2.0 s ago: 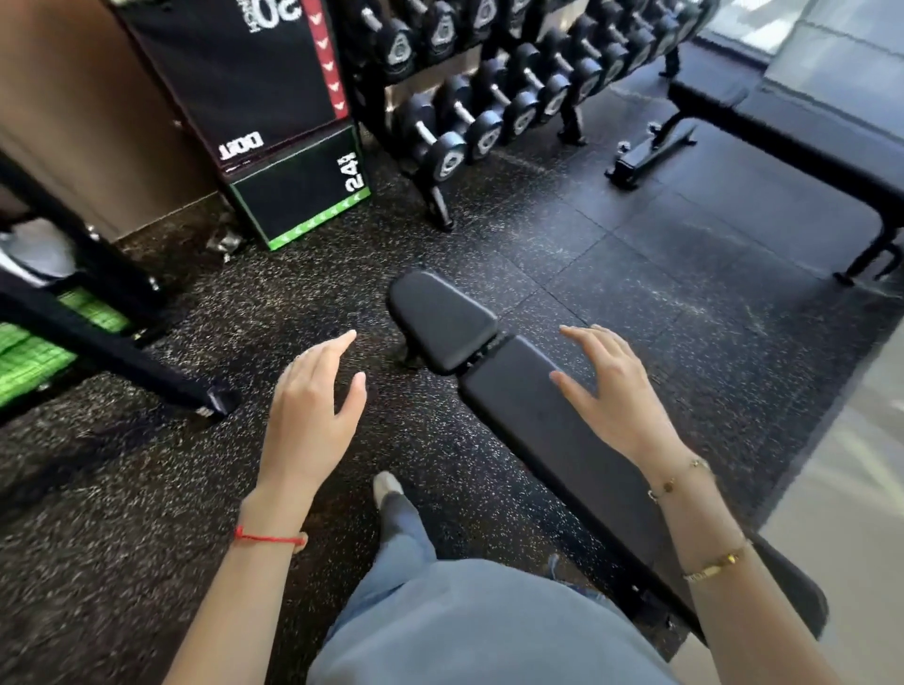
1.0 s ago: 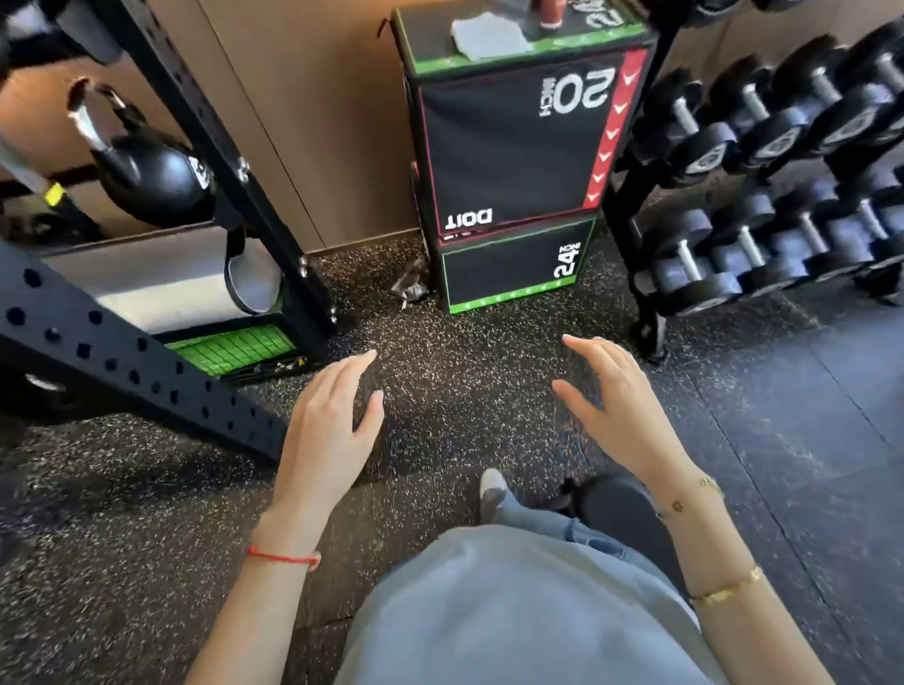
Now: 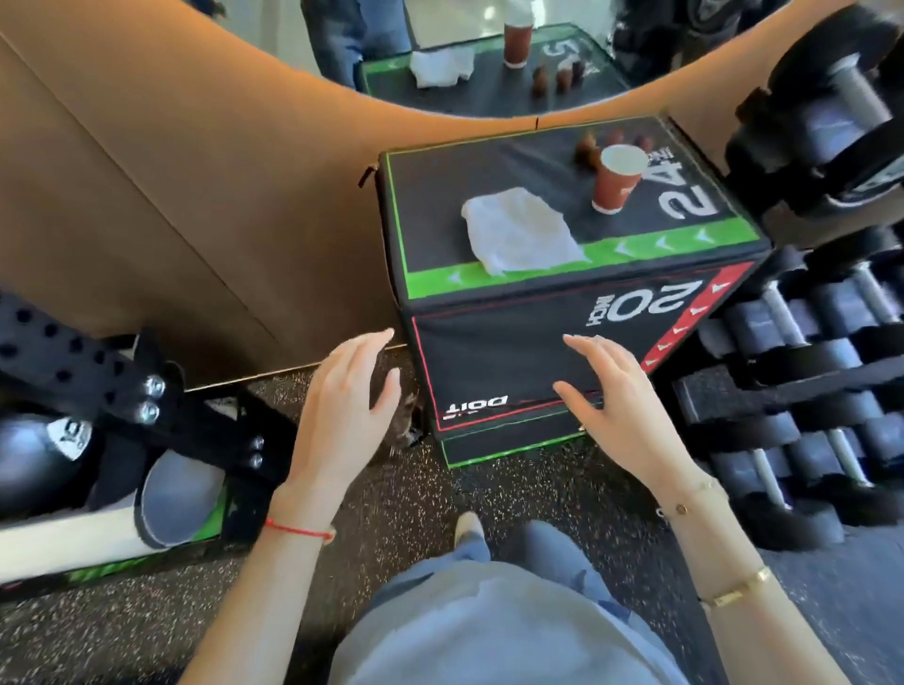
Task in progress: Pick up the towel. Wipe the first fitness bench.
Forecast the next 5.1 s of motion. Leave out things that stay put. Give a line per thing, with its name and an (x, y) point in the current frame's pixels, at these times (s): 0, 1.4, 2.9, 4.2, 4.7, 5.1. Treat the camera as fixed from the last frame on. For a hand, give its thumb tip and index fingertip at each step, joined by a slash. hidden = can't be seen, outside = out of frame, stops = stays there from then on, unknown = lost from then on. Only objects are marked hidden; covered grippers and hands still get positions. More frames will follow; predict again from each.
white towel: (518, 232) (527, 249) outside outside outside outside
left hand: (390, 372)/(388, 335) (455, 225)/(452, 203) outside outside outside outside
right hand: (561, 386)/(567, 341) (530, 235)/(526, 214) outside outside outside outside

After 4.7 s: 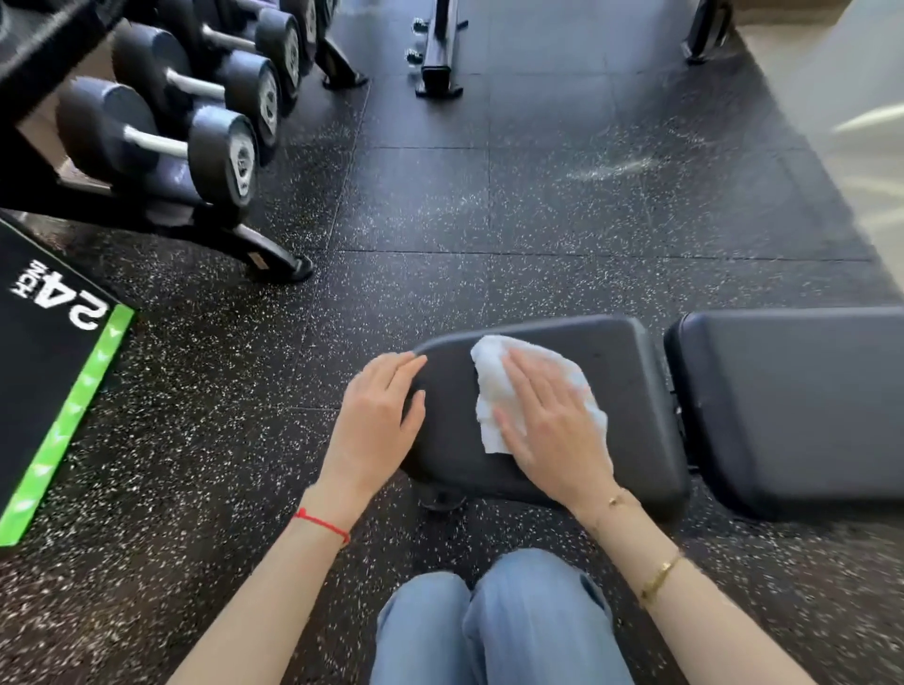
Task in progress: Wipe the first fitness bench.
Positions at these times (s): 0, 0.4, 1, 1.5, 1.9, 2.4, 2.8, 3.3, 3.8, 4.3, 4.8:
white towel: (534, 395) (580, 372) (547, 381) (546, 389) (559, 361) (536, 477) (541, 471) (590, 400) (594, 379) (550, 361) (565, 371)
right hand: (504, 411)/(510, 361) (540, 360)/(553, 319) (507, 376)/(519, 326) (505, 386)/(517, 337) (514, 353)/(530, 308) (485, 498)/(492, 440) (481, 490)/(505, 427) (546, 385)/(576, 338) (553, 371)/(580, 322) (505, 354)/(528, 313) (519, 368)/(541, 318)

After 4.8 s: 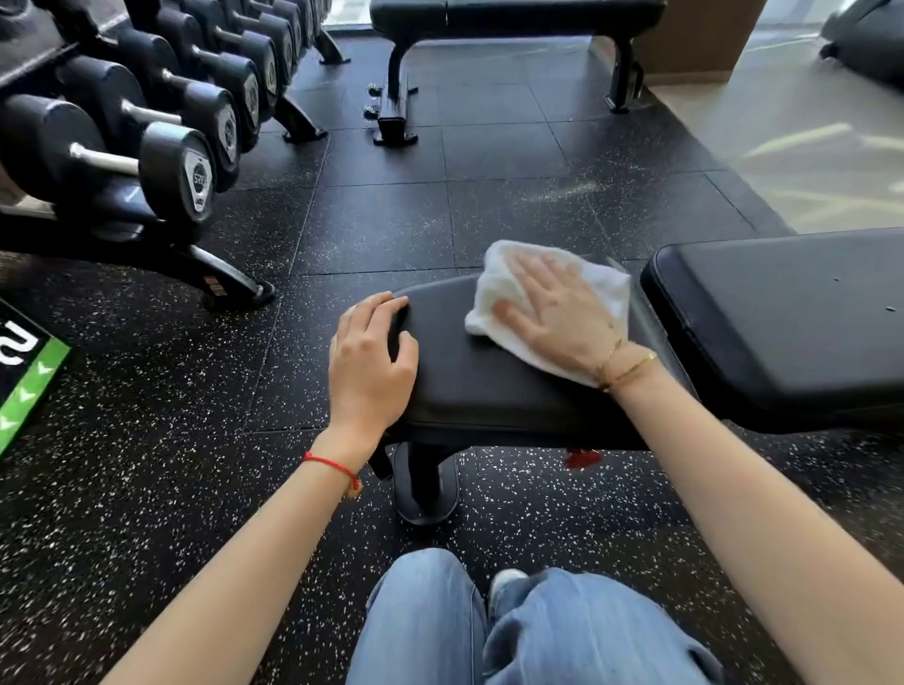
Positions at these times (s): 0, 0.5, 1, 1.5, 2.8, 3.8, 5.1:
white towel: (548, 306) (516, 398) (526, 381) (516, 309) (599, 338) (526, 397) (737, 357)
left hand: (405, 333)/(403, 300) (403, 336)/(402, 302) (405, 335)/(402, 302) (403, 334)/(400, 300) (405, 331)/(400, 298) (402, 334)/(397, 300) (619, 333)/(599, 303)
right hand: (500, 304)/(516, 259) (459, 442)/(467, 359) (472, 394)/(488, 324) (473, 306)/(484, 258) (563, 329)/(567, 280) (471, 434)/(484, 353) (755, 390)/(739, 342)

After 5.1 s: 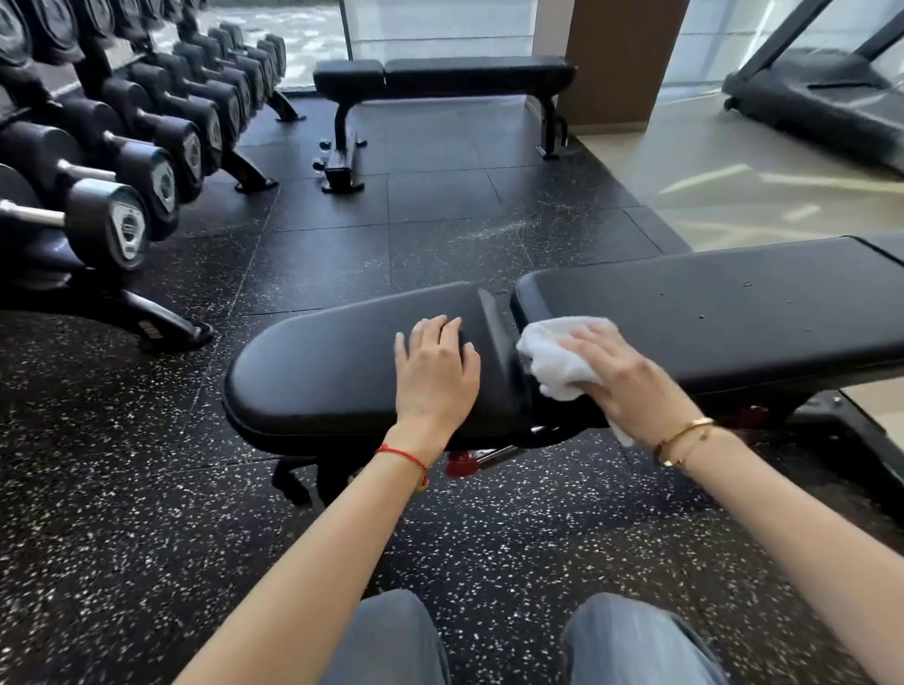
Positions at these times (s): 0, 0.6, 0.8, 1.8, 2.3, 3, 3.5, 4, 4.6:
white towel: (565, 359) (630, 317) (577, 298) (608, 297) (625, 308) (612, 326) (594, 314) (596, 295) (613, 305)
left hand: (465, 344)/(455, 319) (484, 341)/(462, 313) (486, 341)/(462, 314) (481, 345)/(459, 320) (495, 345)/(482, 320) stops
right hand: (580, 386)/(567, 346) (629, 321)/(611, 291) (574, 309)/(563, 269) (593, 301)/(592, 268) (619, 307)/(609, 275) (601, 334)/(591, 295) (583, 322)/(577, 280) (581, 298)/(584, 258) (603, 316)/(589, 277)

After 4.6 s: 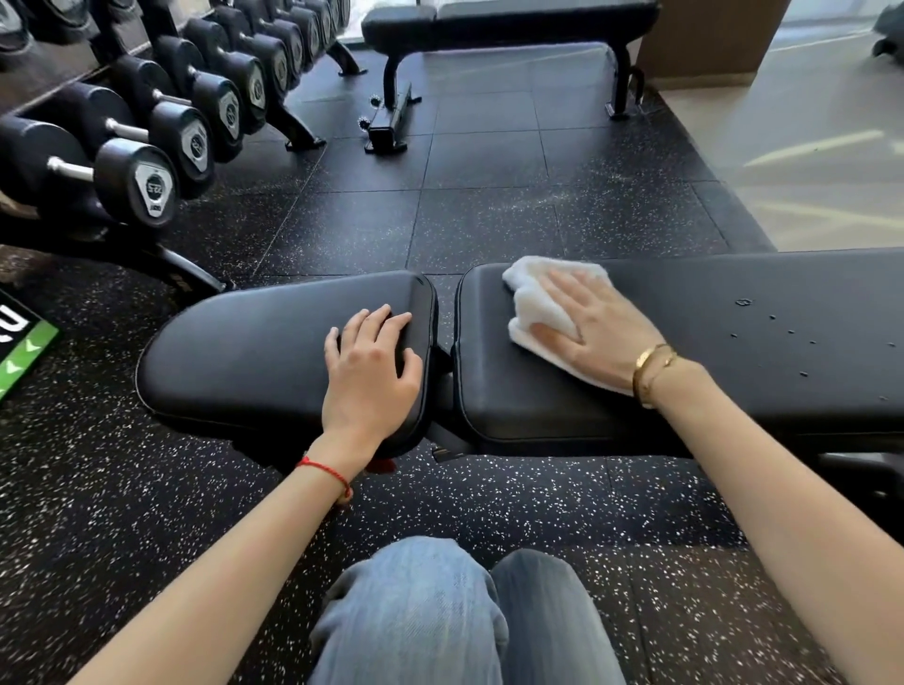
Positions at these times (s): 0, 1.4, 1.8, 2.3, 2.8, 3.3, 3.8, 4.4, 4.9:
white towel: (558, 314) (505, 400) (625, 390) (672, 346) (687, 375) (650, 356) (646, 334) (674, 397) (656, 396)
left hand: (407, 350)/(402, 318) (405, 357)/(414, 335) (405, 356)/(414, 334) (524, 348)/(515, 319) (530, 350)/(520, 326) (529, 353)/(521, 328) (527, 356)/(520, 321) (548, 357)/(528, 319) (544, 358)/(527, 323)
right hand: (537, 327)/(540, 277) (470, 443)/(497, 364) (597, 392)/(621, 340) (651, 337)/(667, 295) (667, 373)/(681, 322) (625, 363)/(634, 310) (619, 344)/(617, 299) (663, 446)/(659, 367) (633, 451)/(641, 362)

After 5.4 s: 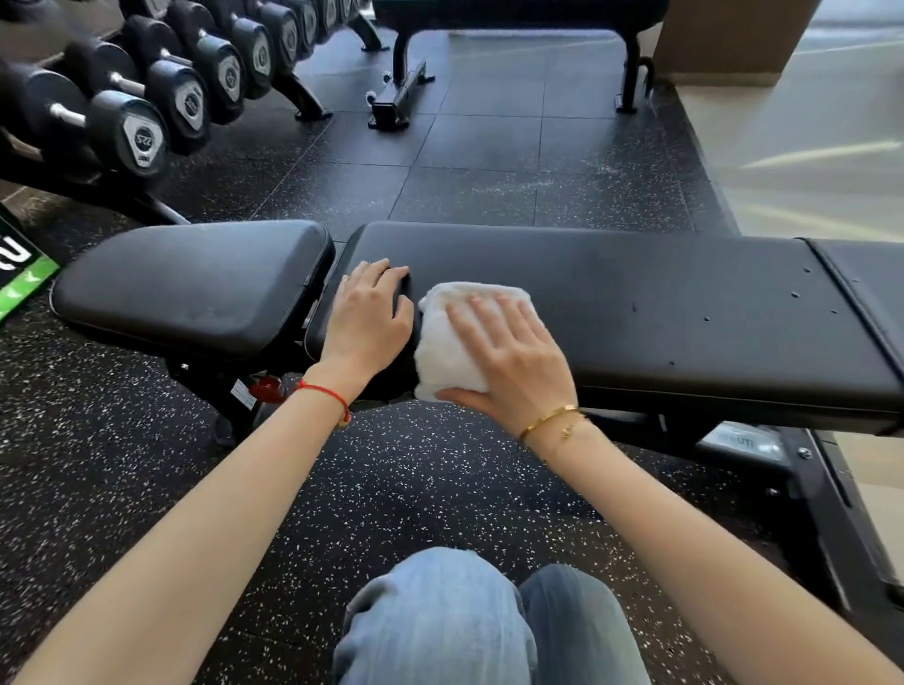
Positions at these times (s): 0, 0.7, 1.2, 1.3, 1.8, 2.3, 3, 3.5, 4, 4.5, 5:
white towel: (470, 339) (553, 322) (519, 300) (546, 311) (508, 321) (511, 326) (578, 367) (615, 363) (624, 350) (635, 346) (586, 320)
left hand: (400, 299)/(398, 274) (408, 299)/(403, 268) (409, 299)/(404, 269) (410, 299)/(403, 269) (408, 299)/(402, 269) (408, 298)/(404, 270) (410, 299)/(404, 271) (408, 300)/(403, 269) (467, 296)/(465, 268) (491, 305)/(491, 274) (494, 306)/(489, 276)
right hand: (441, 388)/(467, 313) (537, 323)/(542, 272) (495, 308)/(507, 254) (515, 315)/(527, 259) (493, 321)/(495, 275) (491, 329)/(490, 282) (557, 392)/(574, 332) (605, 358)/(622, 314) (619, 342)/(624, 308) (625, 337)/(628, 295) (572, 314)/(575, 275)

